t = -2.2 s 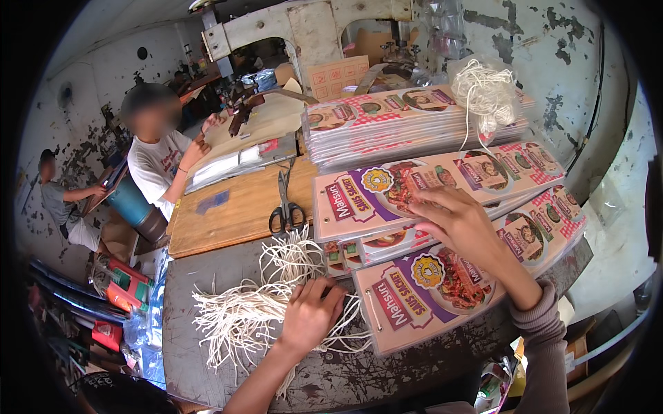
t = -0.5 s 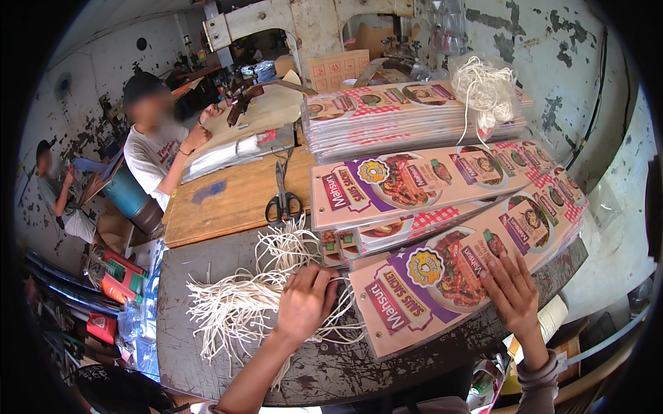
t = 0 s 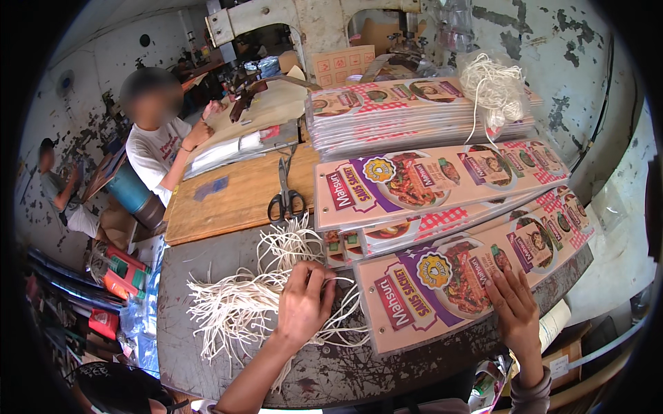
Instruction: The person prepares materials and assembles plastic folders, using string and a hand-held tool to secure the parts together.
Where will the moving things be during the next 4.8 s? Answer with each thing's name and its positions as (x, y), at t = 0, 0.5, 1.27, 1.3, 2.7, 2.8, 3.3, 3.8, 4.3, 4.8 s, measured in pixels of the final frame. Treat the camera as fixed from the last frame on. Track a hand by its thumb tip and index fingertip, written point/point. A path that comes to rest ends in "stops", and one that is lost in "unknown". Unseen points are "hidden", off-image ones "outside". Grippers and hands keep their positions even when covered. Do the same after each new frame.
pink printed plastic folder: (485, 263) (484, 259) (484, 259) (484, 259) (484, 259) (484, 259) (484, 259) (478, 266) (474, 267) (468, 268)
single white string: hidden (329, 300) (366, 259) (372, 255) (542, 227) (542, 228) (464, 290) (425, 270) (449, 254) (443, 256)
left hand: (328, 282)/(328, 276) (322, 290)/(322, 288) (305, 276)/(305, 268) (305, 275)/(305, 268) (302, 267)/(302, 263) (301, 268)/(301, 264) (308, 282)/(306, 278) (358, 315)/(360, 301) (362, 325)/(365, 324) (361, 339)/(371, 339)
right hand: (500, 307)/(491, 285) (459, 315)/(453, 285) (435, 235)/(435, 260) (448, 226)/(444, 253) (602, 137)/(597, 145) (601, 136)/(597, 145) (464, 274)/(456, 257) (442, 291)/(434, 274) (425, 301)/(397, 285) (407, 329)/(386, 313)

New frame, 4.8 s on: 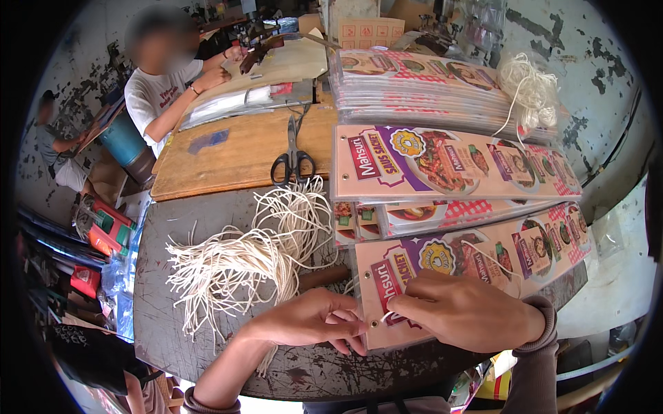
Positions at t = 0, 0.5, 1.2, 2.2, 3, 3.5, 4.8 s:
single white string: (471, 248) (474, 247) (482, 252) (413, 314) (472, 294) (398, 310) (394, 315)
left hand: (367, 330)/(374, 329) (363, 324)/(369, 331) (366, 322)/(375, 316) (303, 285)/(296, 288) (288, 259)/(285, 258) (294, 244)/(288, 239) (360, 286)/(363, 273)
right hand: (421, 324)/(402, 304) (409, 331)/(401, 315) (391, 335)/(394, 319) (465, 309)/(476, 300) (636, 177)/(629, 199) (411, 256)/(398, 243) (388, 275)/(391, 264)

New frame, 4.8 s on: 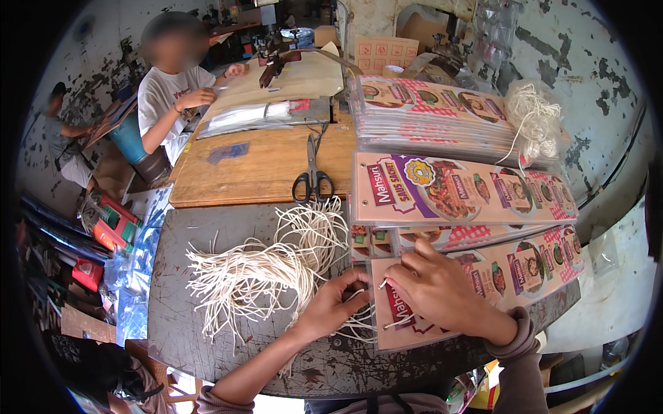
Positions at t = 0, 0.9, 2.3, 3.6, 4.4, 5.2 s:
single white string: (399, 322) (396, 324) (385, 328) (398, 338) (385, 334) (391, 341)
right hand: (397, 287)/(399, 278) (390, 296)/(387, 284) (386, 294)/(392, 287) (397, 308)/(392, 290) (390, 305)/(394, 296) (390, 313)/(392, 304)

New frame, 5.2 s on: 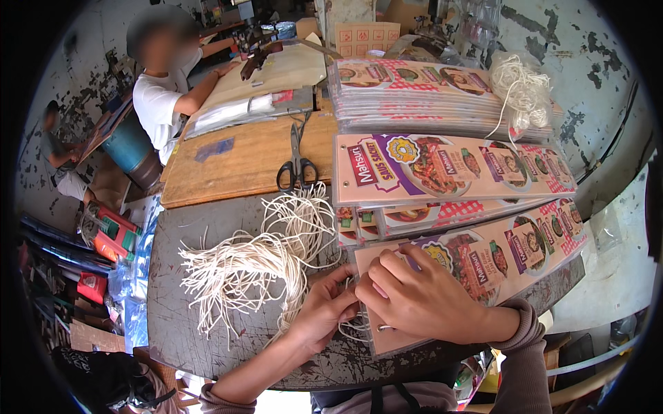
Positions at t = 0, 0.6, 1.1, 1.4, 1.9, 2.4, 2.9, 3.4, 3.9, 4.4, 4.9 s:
pink printed plastic folder: (483, 263) (485, 261) (490, 266) (485, 262) (487, 251) (499, 252) stops
single white string: (384, 327) (347, 285) (354, 332) (357, 335) (361, 318) (360, 297) (338, 289) (354, 285) (372, 338) (377, 342) (373, 328)
left hand: (363, 287)/(366, 271) (366, 291)/(371, 281) (368, 297)/(367, 288) (366, 290)/(362, 289) (354, 287)/(349, 285) (322, 272)/(316, 273) (320, 283)/(337, 283) (330, 294)/(346, 293) (335, 308)/(352, 261) (311, 318)/(359, 255) (378, 317)/(391, 295)
right hand: (380, 298)/(381, 288) (384, 292)/(386, 285) (384, 304)/(384, 295) (387, 304)/(384, 288) (385, 287)/(376, 259) (397, 270)/(389, 251) (358, 302)/(357, 290) (366, 300)/(362, 280) (357, 317)/(360, 304) (354, 324)/(359, 311) (345, 336)/(344, 330)

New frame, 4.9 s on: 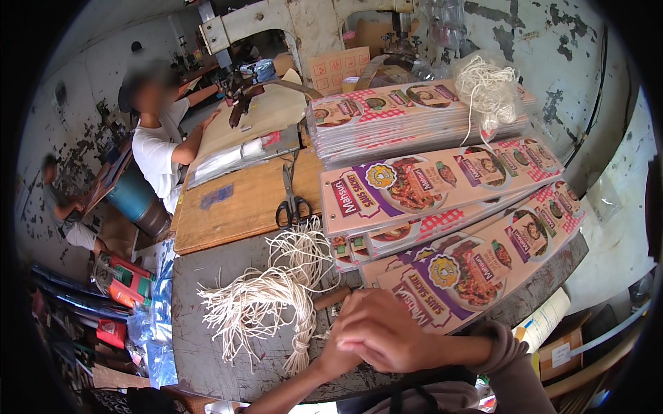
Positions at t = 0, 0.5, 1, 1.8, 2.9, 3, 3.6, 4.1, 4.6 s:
single white string: (370, 334) (365, 323) (374, 316) (360, 330) (358, 309) (356, 310) (360, 304) (355, 302) (359, 312)
left hand: (381, 326)/(388, 305) (383, 304)/(374, 278) (349, 338)/(379, 335) (354, 334)/(356, 331) (351, 313)/(354, 296) (352, 313)/(353, 294) (357, 313)/(352, 302) (341, 305)/(333, 298) (361, 319)/(357, 309)
right hand: (345, 343)/(343, 337) (325, 395)/(314, 387) (387, 307)/(388, 299) (365, 337)/(367, 327) (367, 317)/(367, 301) (368, 316)/(368, 302) (369, 313)/(364, 302) (374, 304)/(372, 297) (369, 308)/(365, 298)

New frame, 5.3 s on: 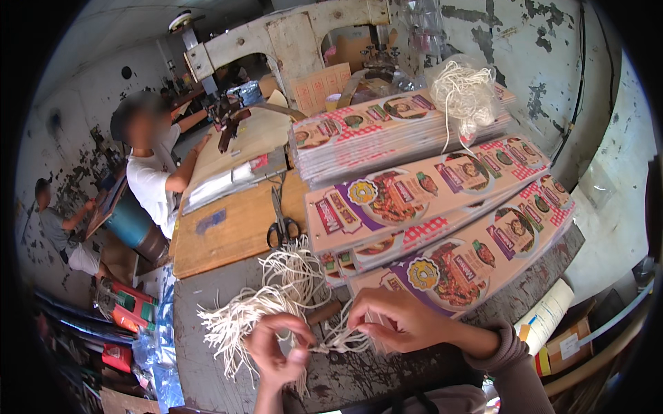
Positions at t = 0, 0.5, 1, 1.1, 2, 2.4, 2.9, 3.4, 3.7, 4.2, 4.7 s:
single white string: (334, 342) (370, 325) stops
left hand: (307, 337)/(298, 324) (349, 324)/(345, 324) (344, 324)/(342, 320) (356, 331)/(347, 323) (373, 352)/(360, 308) (370, 343)/(361, 319) (375, 348)/(363, 322) (376, 339)/(364, 328) (376, 337)/(362, 325) (367, 331)/(338, 298) (377, 329)/(338, 292)
right hand: (362, 332)/(355, 323) (401, 230)/(396, 192) (402, 228)/(402, 202) (402, 222)/(403, 197) (450, 310)/(451, 282) (444, 320)/(448, 290) (430, 316)/(431, 301) (428, 324)/(439, 298) (423, 324)/(426, 302) (426, 328)/(432, 296) (411, 230)/(403, 198)

